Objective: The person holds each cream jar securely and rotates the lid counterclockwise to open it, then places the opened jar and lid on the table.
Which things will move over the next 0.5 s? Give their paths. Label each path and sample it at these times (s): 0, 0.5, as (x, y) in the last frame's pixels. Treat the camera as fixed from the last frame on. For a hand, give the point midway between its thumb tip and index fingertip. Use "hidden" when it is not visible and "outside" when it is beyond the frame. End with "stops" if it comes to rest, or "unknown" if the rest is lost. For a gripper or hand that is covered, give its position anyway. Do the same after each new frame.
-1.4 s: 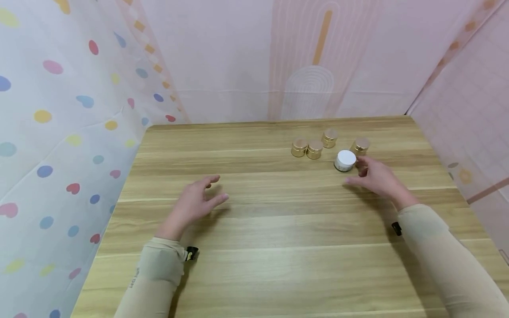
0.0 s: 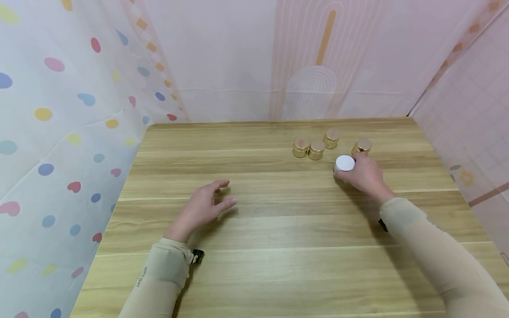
frosted glass cream jar: (343, 170) (322, 181)
white jar lid: (344, 163) (320, 174)
left hand: (221, 190) (234, 192)
right hand: (328, 169) (307, 177)

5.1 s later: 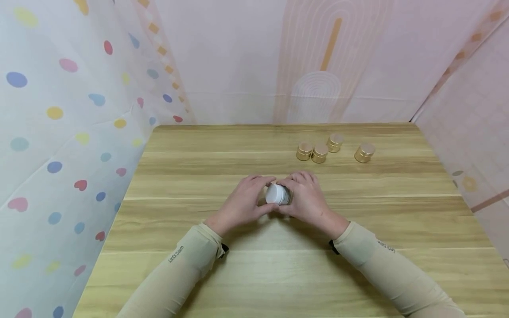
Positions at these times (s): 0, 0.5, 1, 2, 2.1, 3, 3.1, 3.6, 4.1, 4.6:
frosted glass cream jar: (284, 195) (283, 195) (282, 195) (282, 194) (283, 194) (285, 188) (286, 187) (286, 181) (279, 175) (263, 161)
white jar lid: (274, 194) (274, 194) (273, 195) (268, 194) (266, 191) (263, 189) (262, 189) (259, 187) (254, 179) (243, 162)
left hand: (265, 192) (264, 193) (264, 194) (261, 193) (260, 191) (257, 189) (256, 189) (250, 187) (244, 180) (233, 161)
right hand: (265, 195) (264, 195) (265, 196) (265, 196) (267, 195) (271, 189) (272, 188) (273, 182) (267, 177) (250, 163)

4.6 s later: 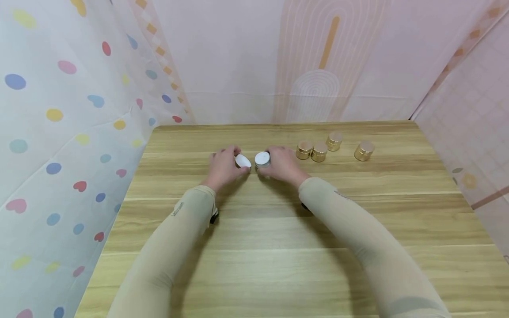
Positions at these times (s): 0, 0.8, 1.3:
frosted glass cream jar: (262, 160) (250, 153) (249, 152)
white jar lid: (243, 162) (234, 153) (234, 155)
left hand: (233, 161) (223, 153) (223, 153)
right hand: (250, 163) (238, 153) (237, 153)

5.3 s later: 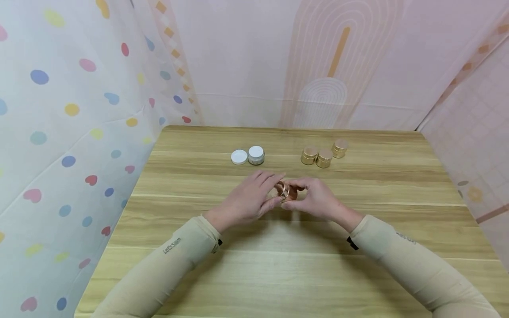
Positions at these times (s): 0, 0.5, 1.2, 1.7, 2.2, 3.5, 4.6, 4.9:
gold cream jar: (292, 193) (293, 196) (294, 198) (292, 200) (292, 202) (271, 177) (258, 167) (257, 167)
gold jar lid: (282, 190) (283, 194) (282, 198) (280, 200) (279, 204) (241, 179) (241, 170) (241, 170)
left hand: (271, 187) (271, 194) (272, 197) (271, 199) (272, 203) (235, 178) (230, 170) (231, 170)
right hand: (270, 195) (271, 199) (273, 201) (273, 203) (271, 205) (258, 181) (244, 171) (244, 171)

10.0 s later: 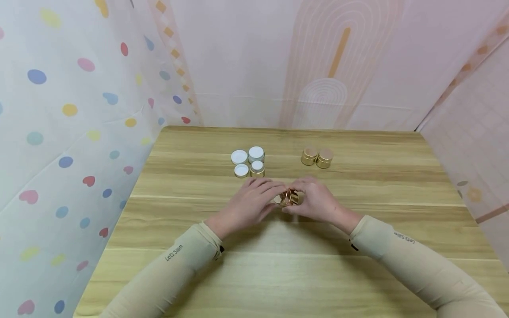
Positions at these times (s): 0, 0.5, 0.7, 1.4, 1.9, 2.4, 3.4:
gold cream jar: (295, 198) (293, 199) (291, 201) (292, 202) (292, 204) (293, 195) (257, 184)
gold jar lid: (282, 198) (279, 199) (278, 201) (278, 201) (280, 205) (255, 193) (242, 184)
left hand: (270, 196) (270, 197) (269, 199) (270, 200) (269, 202) (247, 191) (230, 188)
right hand: (271, 199) (271, 200) (270, 202) (269, 204) (271, 207) (277, 198) (251, 189)

